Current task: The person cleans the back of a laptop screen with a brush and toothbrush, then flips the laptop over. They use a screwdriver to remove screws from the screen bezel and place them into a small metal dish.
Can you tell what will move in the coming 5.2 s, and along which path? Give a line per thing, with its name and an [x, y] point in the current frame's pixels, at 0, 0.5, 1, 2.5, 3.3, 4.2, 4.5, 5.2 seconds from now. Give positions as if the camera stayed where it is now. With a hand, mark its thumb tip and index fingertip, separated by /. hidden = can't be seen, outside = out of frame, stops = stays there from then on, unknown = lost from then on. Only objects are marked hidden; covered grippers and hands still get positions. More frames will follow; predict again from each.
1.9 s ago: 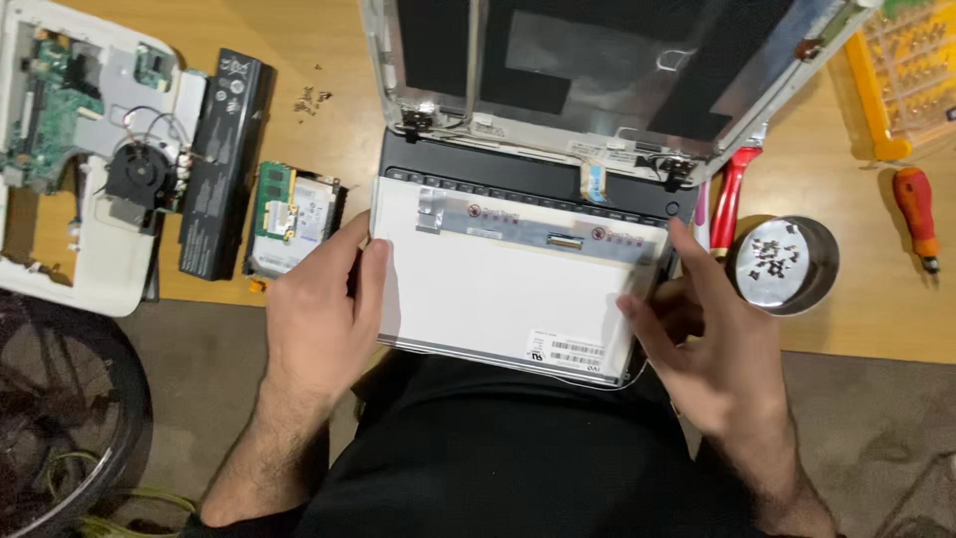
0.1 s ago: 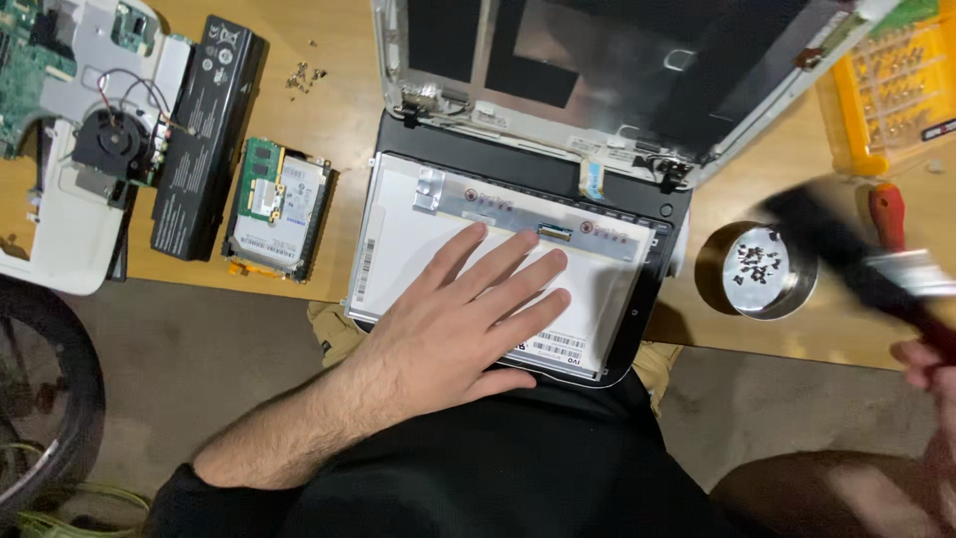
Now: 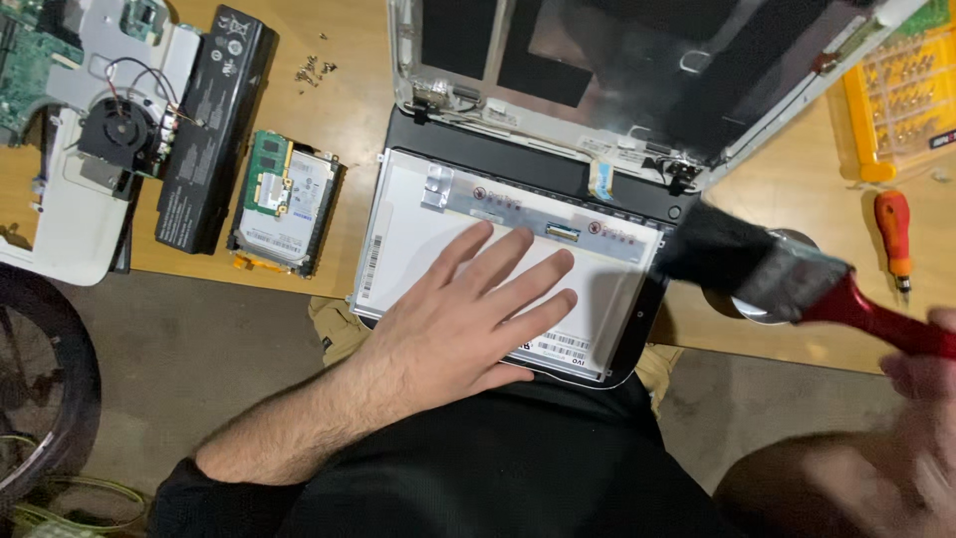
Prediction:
red-handled paintbrush: [836, 299] [612, 243] [639, 253] [657, 266] [763, 289] [852, 157] stops
pink and white toothbrush: [702, 231] [702, 231] [702, 231] [702, 231] [702, 231] [702, 231] [702, 231] [757, 231]
round metal dish of screws: [777, 276] [777, 276] [777, 276] [777, 276] [777, 276] [777, 276] [825, 249] [825, 251]
left hand: [525, 375]/[566, 295] [517, 371]/[566, 298] [517, 373]/[568, 299] [522, 373]/[577, 296] [526, 374]/[580, 294] [538, 382]/[584, 296] stops
right hand: [809, 437]/[890, 364] [623, 256]/[627, 266] [638, 265]/[679, 226] [664, 303]/[676, 305] [759, 240]/[710, 277] [708, 329]/[759, 240] [762, 266]/[804, 203] [756, 301]/[765, 223]

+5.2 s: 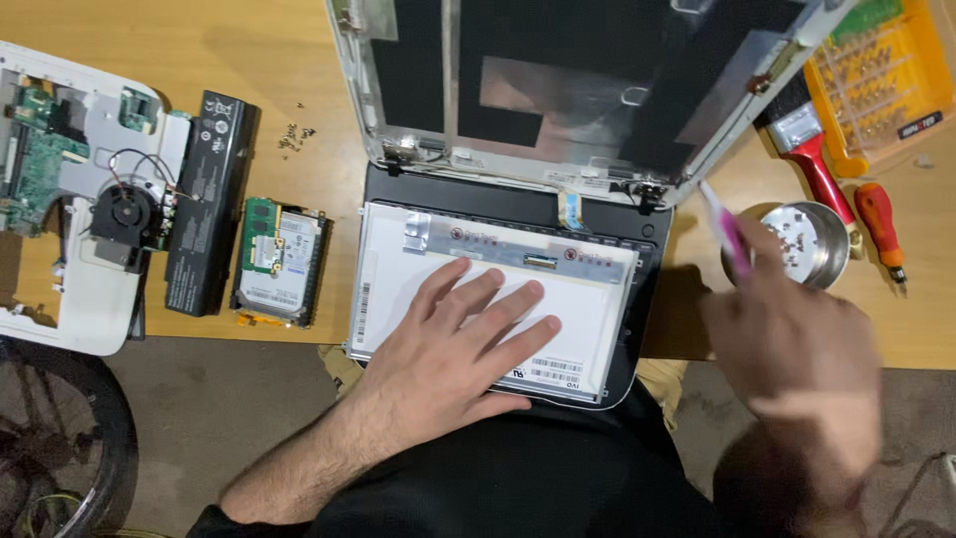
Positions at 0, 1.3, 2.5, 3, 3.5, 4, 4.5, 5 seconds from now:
red-handled paintbrush: [808, 152] [808, 152] [808, 152] [808, 152] [808, 152] [808, 152] [815, 148] outside
pink and white toothbrush: [727, 232] [624, 281] [618, 278] [616, 280] [615, 277] [754, 238] [694, 233] [694, 233]
left hand: [526, 407]/[552, 323] [539, 405]/[550, 317] [540, 407]/[553, 317] [543, 406]/[554, 317] [544, 409]/[561, 316] [554, 412]/[564, 318] [553, 399]/[567, 319] [549, 398]/[555, 317]
right hand: [736, 301]/[738, 222] [662, 304]/[625, 282] [651, 309]/[612, 278] [657, 307]/[622, 277] [663, 313]/[626, 283] [758, 287]/[770, 271] [796, 164]/[838, 175] [946, 120]/outside

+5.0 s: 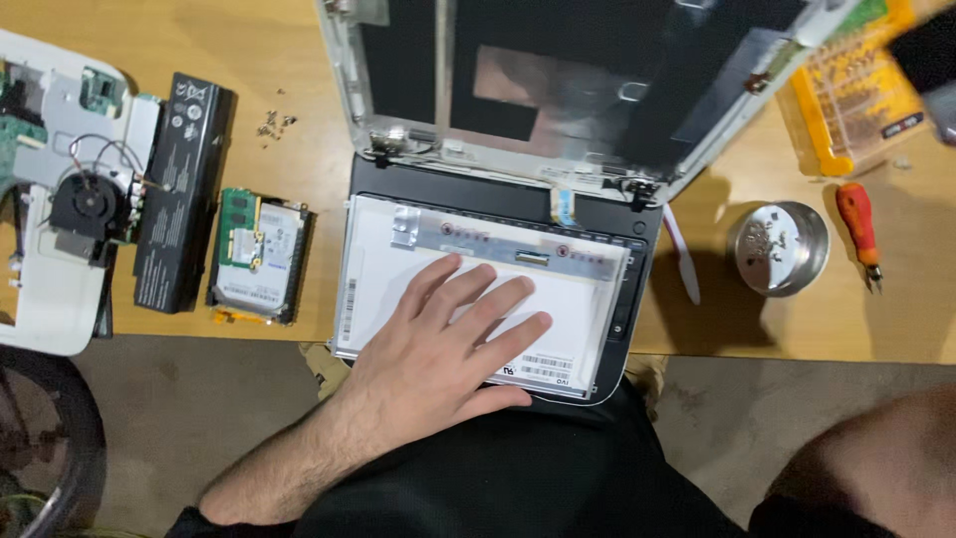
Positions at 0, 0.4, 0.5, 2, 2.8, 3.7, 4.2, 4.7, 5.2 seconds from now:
laptop LCD panel: [478, 294] [478, 294] [478, 294] [478, 294] [478, 294] [478, 294] [478, 294] [478, 294] [507, 288]
red-handled paintbrush: [938, 82] [788, 343] [653, 305] [522, 270] [716, 318] [708, 212] [699, 194] stops
left hand: [533, 399]/[540, 319] [531, 400]/[537, 319] [533, 401]/[538, 320] [529, 399]/[536, 319] [538, 411]/[543, 331] [530, 381]/[537, 391] [534, 389]/[529, 388] [533, 275]/[541, 242] [554, 211]/[545, 210]
right hand: [917, 127]/[930, 125] [939, 332]/[928, 321] [699, 329]/[653, 292] [533, 302]/[556, 288] [791, 367]/[782, 326] [712, 282]/[712, 274] [683, 278]/[681, 257] [544, 384]/[582, 297] [553, 369]/[597, 315]

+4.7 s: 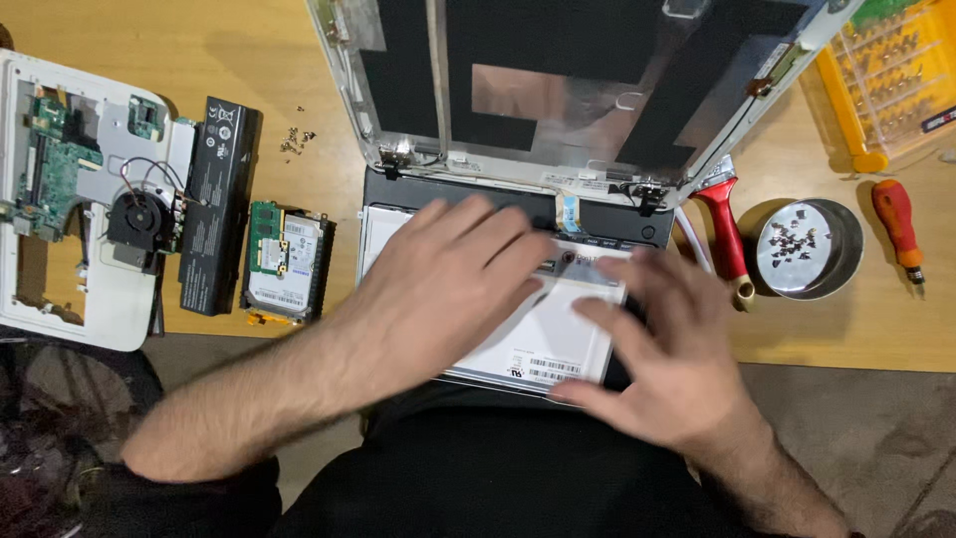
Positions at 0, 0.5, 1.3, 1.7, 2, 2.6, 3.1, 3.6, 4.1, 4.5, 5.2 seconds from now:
laptop LCD panel: [493, 302] [511, 294] [510, 265] [517, 259] [525, 268] [531, 274] [512, 281] [513, 290] [507, 281] stops
display ribbon cable with blue tape: [568, 212] [558, 202] [532, 213] [530, 203] [524, 199] hidden hidden hidden hidden hidden hidden
left hand: [535, 283]/[541, 251] [553, 221]/[544, 221] [532, 203]/[544, 194] [526, 192]/[535, 186] [524, 186]/[531, 177] [512, 168]/[511, 154] [492, 152]/[495, 153] [482, 156]/[484, 161] [471, 166]/[470, 181] [478, 166]/[481, 164] [479, 169]/[479, 173]
right hand: [549, 387]/[587, 303] [557, 373]/[600, 322] [577, 356]/[609, 299] [623, 360]/[709, 276] [634, 391]/[679, 276] [568, 339]/[567, 270] [557, 344]/[558, 281] [557, 351]/[563, 294] [557, 335]/[581, 241] [553, 348]/[558, 282] [550, 346]/[555, 272]

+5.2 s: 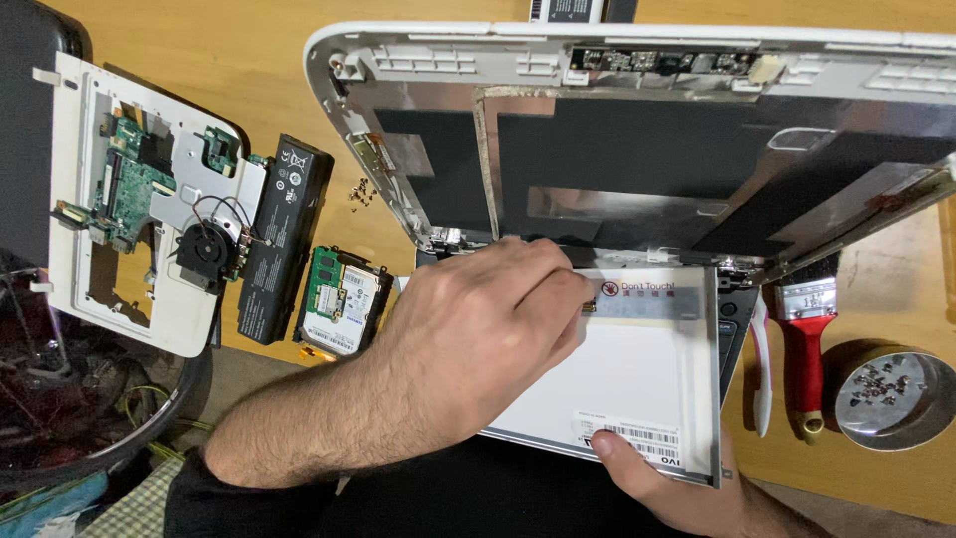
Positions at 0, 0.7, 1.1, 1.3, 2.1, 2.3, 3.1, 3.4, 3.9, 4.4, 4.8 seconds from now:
laptop LCD panel: [562, 365] [563, 367] [563, 367] [562, 367] [564, 366] [564, 367] [560, 374] [571, 374] [637, 318] [633, 222] [630, 173]
display ribbon cable with blue tape: hidden hidden hidden hidden hidden [572, 308] [640, 283] [640, 283] hidden hidden hidden
left hand: [570, 293]/[570, 299] [570, 301]/[563, 302] [569, 311]/[566, 300] [557, 307]/[562, 308] [566, 311]/[585, 282] [546, 321]/[555, 300] [414, 385]/[423, 379] [401, 399]/[413, 387] [398, 308]/[382, 292] [390, 236]/[354, 218] [407, 200]/[294, 122]
right hand: [602, 440]/[617, 357] [603, 443]/[614, 364] [603, 442]/[616, 356] [604, 440]/[615, 352] [588, 426]/[612, 335] [605, 447]/[619, 367] [660, 480]/[757, 337] [688, 443]/[771, 346] [772, 321]/[821, 291] [822, 246]/[877, 262] [780, 236]/[930, 197]

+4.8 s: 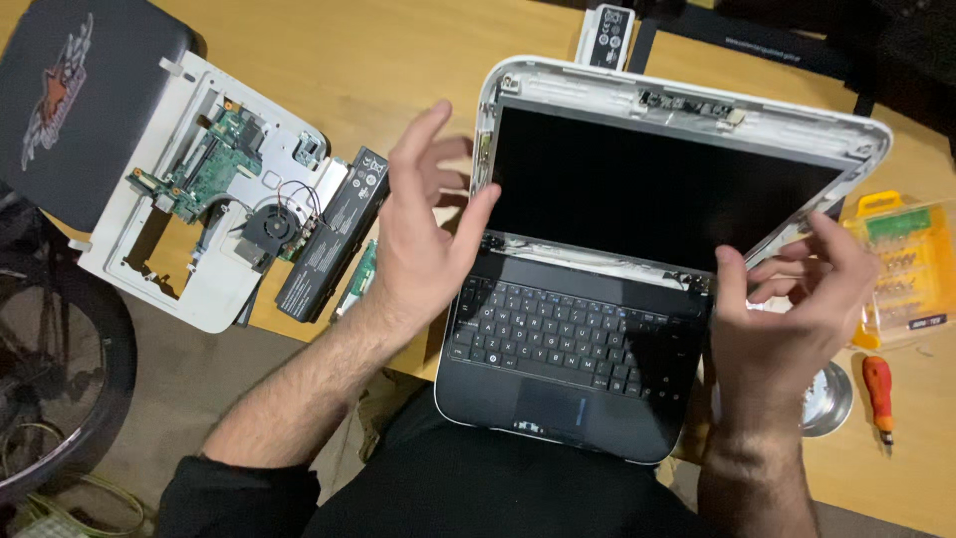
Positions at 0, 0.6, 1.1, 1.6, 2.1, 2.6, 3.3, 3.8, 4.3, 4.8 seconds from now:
laptop LCD panel: [645, 188] [633, 183] [601, 251] [560, 346] [571, 356] [574, 371] stops
white netbook with black keyboard: [592, 273] [591, 275] [571, 365] [540, 441] [548, 446] [538, 463] [540, 459] [551, 457] stops
left hand: [492, 189]/[444, 117] [484, 206]/[487, 156] [458, 290]/[488, 243] [460, 386]/[465, 327] [463, 382]/[459, 322] [454, 418]/[456, 329] [458, 408]/[458, 329] [547, 390]/[554, 339] [571, 426]/[584, 329] [573, 432]/[588, 333]
right hand: [732, 248]/[816, 216] [724, 256]/[810, 205] [708, 335]/[763, 264] [665, 419]/[702, 357] [659, 438]/[692, 365] [641, 447]/[662, 388] [551, 435]/[556, 335] [548, 430]/[562, 334] [679, 430]/[694, 423] [757, 415]/[750, 429]

